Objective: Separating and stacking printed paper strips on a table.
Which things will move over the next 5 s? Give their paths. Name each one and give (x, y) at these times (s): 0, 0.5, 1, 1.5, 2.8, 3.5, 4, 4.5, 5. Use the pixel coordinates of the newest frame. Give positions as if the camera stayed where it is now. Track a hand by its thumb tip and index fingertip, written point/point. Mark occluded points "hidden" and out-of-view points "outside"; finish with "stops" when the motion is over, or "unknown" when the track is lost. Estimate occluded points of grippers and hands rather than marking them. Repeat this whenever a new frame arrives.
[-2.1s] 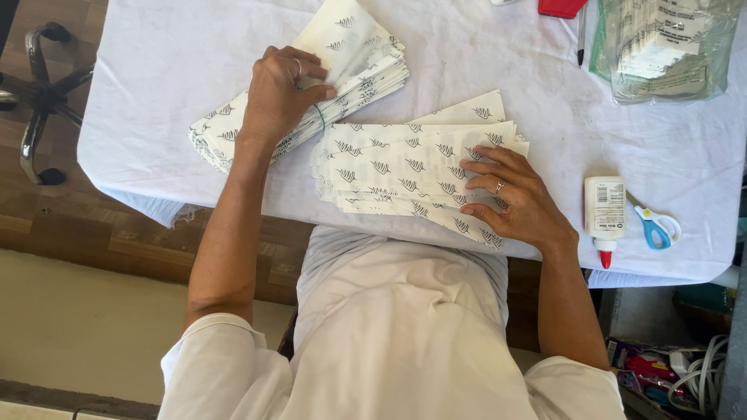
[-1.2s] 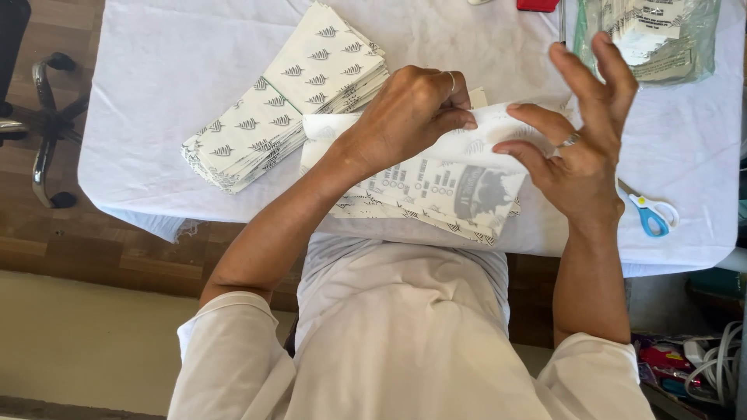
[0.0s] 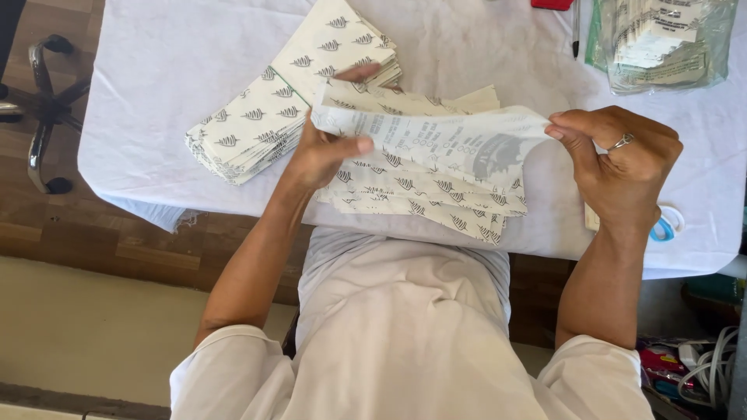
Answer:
leaf-printed folded paper strip: (432, 140) (533, 122) (434, 154) (415, 158) hidden hidden hidden hidden hidden
leaf-printed folded paper strip: (284, 89) (284, 89) (284, 89) (298, 63) (461, 138) (508, 104) (460, 154) (527, 151) (444, 163)
loose pile of leaf-printed paper strips: (420, 192) (420, 192) (420, 192) (420, 192) (420, 192) (414, 176) (410, 169) stops
left hand: (377, 149)/(370, 69) (335, 145)/(350, 136) (312, 103)/(322, 95) (333, 97)/(322, 78) (460, 109)/(430, 94) (453, 230)/(438, 187) (407, 128)/(417, 55) (341, 152)/(373, 153) (318, 86)/(313, 64)
right hand: (552, 116)/(558, 117) (678, 84)/(673, 92) (515, 132)/(510, 132) (468, 201)/(476, 183) (526, 138)/(541, 156) (617, 111)/(646, 126) (559, 129)/(567, 130) (648, 88)/(657, 96) (529, 98)/(524, 97)

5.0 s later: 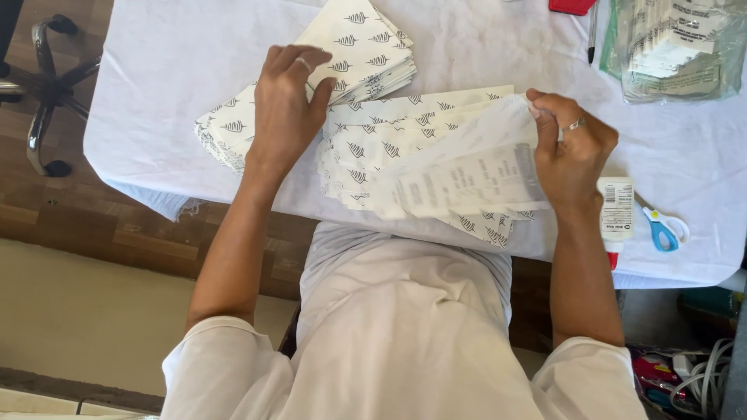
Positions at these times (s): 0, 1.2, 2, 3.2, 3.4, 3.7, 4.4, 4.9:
leaf-printed folded paper strip: (458, 166) (420, 175) (420, 175) hidden hidden hidden hidden hidden
leaf-printed folded paper strip: (315, 72) (298, 85) (336, 56) (561, 140) (568, 152) (556, 163) (532, 117) (549, 113)
loose pile of leaf-printed paper strips: (418, 161) (418, 161) (418, 161) (418, 161) (418, 161) (418, 161) (438, 178) (440, 177)
left hand: (332, 82)/(328, 60) (328, 65)/(320, 82) (341, 45)/(331, 65) (463, 91)/(457, 98) (486, 144)/(460, 148) (510, 157)/(488, 148) (462, 214)/(476, 193) (387, 174)/(415, 165)
right hand: (545, 104)/(540, 103) (428, 236)/(412, 132) (433, 225)/(422, 130) (736, 93)/outside (744, 92)/outside (707, 81)/(733, 88) (655, 90)/(685, 94) (667, 90)/(705, 93)

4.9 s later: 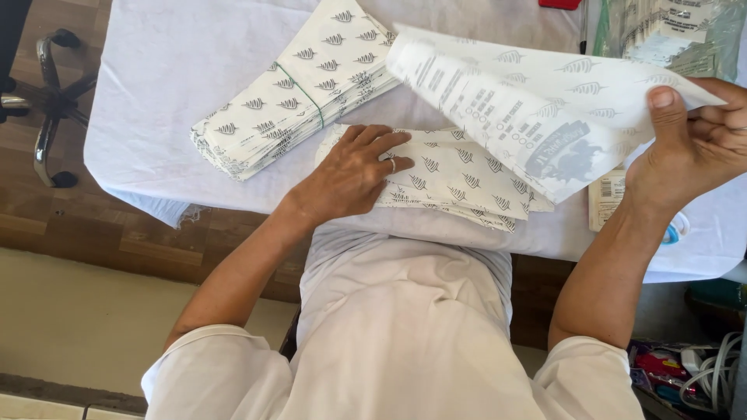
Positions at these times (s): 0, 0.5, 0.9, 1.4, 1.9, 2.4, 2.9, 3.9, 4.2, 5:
leaf-printed folded paper strip: (537, 107) (533, 110) (474, 119) (480, 117) (562, 113) (511, 151) (575, 139) (447, 174) (438, 167) hidden
leaf-printed folded paper strip: (292, 85) (292, 85) (292, 85) (292, 85) (292, 85) (292, 85) (292, 85) (294, 83) (313, 81) (467, 127)
loose pile of leaf-printed paper strips: (432, 175) (436, 175) (433, 173) (433, 173) (438, 170) (453, 177) stops
left hand: (382, 174)/(409, 164) (379, 173)/(401, 146) (382, 142)/(394, 135) (396, 159)/(396, 152) (405, 192)/(402, 187) (417, 128)/(430, 78) (360, 163)/(390, 156) (334, 83)/(326, 92) (342, 74)/(344, 93) (494, 120)/(472, 96)
right hand: (657, 80)/(696, 81) (613, 107)/(640, 98) (485, 177)/(458, 179) (482, 179)/(491, 184) (685, 120)/(667, 107) (636, 120)/(708, 92) (728, 98)/(735, 87) (513, 213)/(502, 206) (497, 216)/(500, 193) (540, 132)/(576, 102)

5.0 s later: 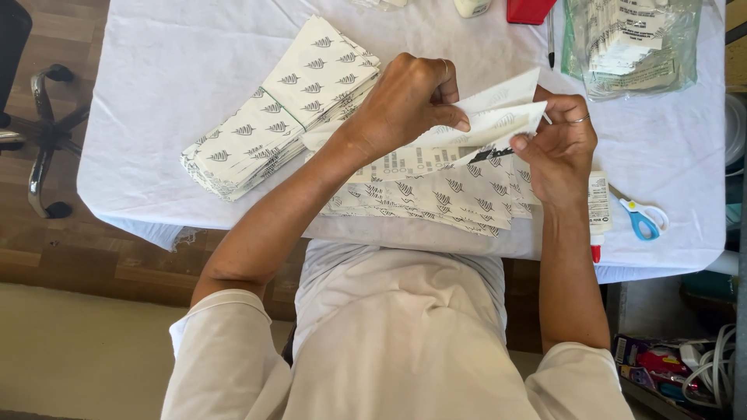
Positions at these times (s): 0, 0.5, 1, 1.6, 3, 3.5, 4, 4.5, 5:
leaf-printed folded paper strip: (444, 138) (437, 155) (550, 140) (518, 111) (431, 166) (417, 173) hidden hidden hidden
leaf-printed folded paper strip: (278, 107) (278, 107) (278, 107) (278, 107) (278, 103) (288, 97) (437, 135) (455, 116) (465, 124)
leaf-printed folded paper strip: hidden hidden hidden hidden hidden hidden hidden (432, 186) (518, 204)
left hand: (468, 130)/(446, 109) (466, 127)/(445, 110) (451, 115)/(469, 128) (459, 208)/(444, 187) (331, 113)/(307, 97) (317, 91)/(315, 103) (460, 113)/(434, 108) (454, 102)/(425, 93) (446, 55)/(439, 56)
right hand: (512, 139)/(543, 109) (503, 149)/(522, 140) (658, 116)/(675, 124) (621, 120)/(646, 163) (497, 162)/(504, 157) (517, 162)/(502, 168) (510, 129)/(557, 101) (519, 143)/(542, 133) (591, 107)/(615, 94)

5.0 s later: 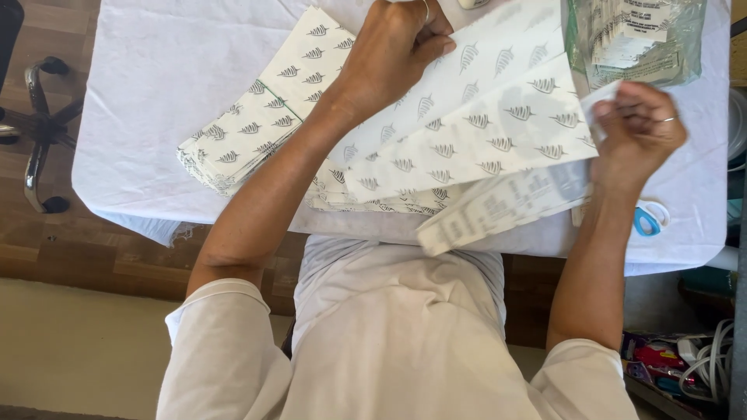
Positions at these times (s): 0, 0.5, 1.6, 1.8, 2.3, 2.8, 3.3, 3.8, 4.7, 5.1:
leaf-printed folded paper strip: (467, 117) (448, 110) (554, 105) (525, 157) (472, 148) (453, 146) (641, 115) (462, 128) (426, 168) (426, 167)
leaf-printed folded paper strip: (519, 198) hidden hidden (581, 115) (581, 115) (581, 115) (581, 115) (581, 115) (586, 106) (586, 76)
left hand: (448, 46)/(441, 46) (440, 75)/(425, 68) (397, 109)/(416, 117) (412, 170)/(414, 191) (348, 116)/(390, 124) (364, 129)/(359, 132) (331, 167)/(358, 158) (399, 193)/(400, 180) (429, 197)/(422, 166) (448, 107)/(443, 77)

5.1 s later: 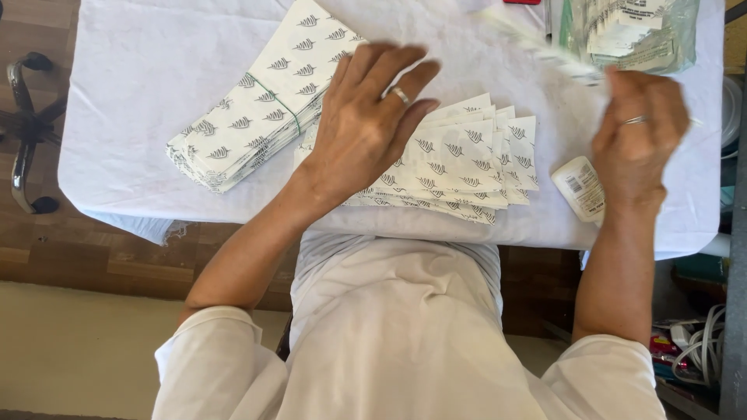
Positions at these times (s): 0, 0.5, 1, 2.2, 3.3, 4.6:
leaf-printed folded paper strip: (578, 68) (442, 130) (422, 147) (428, 151) (432, 161) (397, 171)
left hand: (439, 101)/(433, 70) (399, 125)/(400, 122) (401, 127)/(395, 123) (356, 150)/(359, 146) (392, 160)/(398, 155) (312, 111)/(295, 79)
right hand: (626, 88)/(607, 70) (471, 130)/(463, 120) (451, 133)/(470, 127) (498, 115)/(496, 127) (472, 134)/(471, 144) (430, 219)/(403, 128)

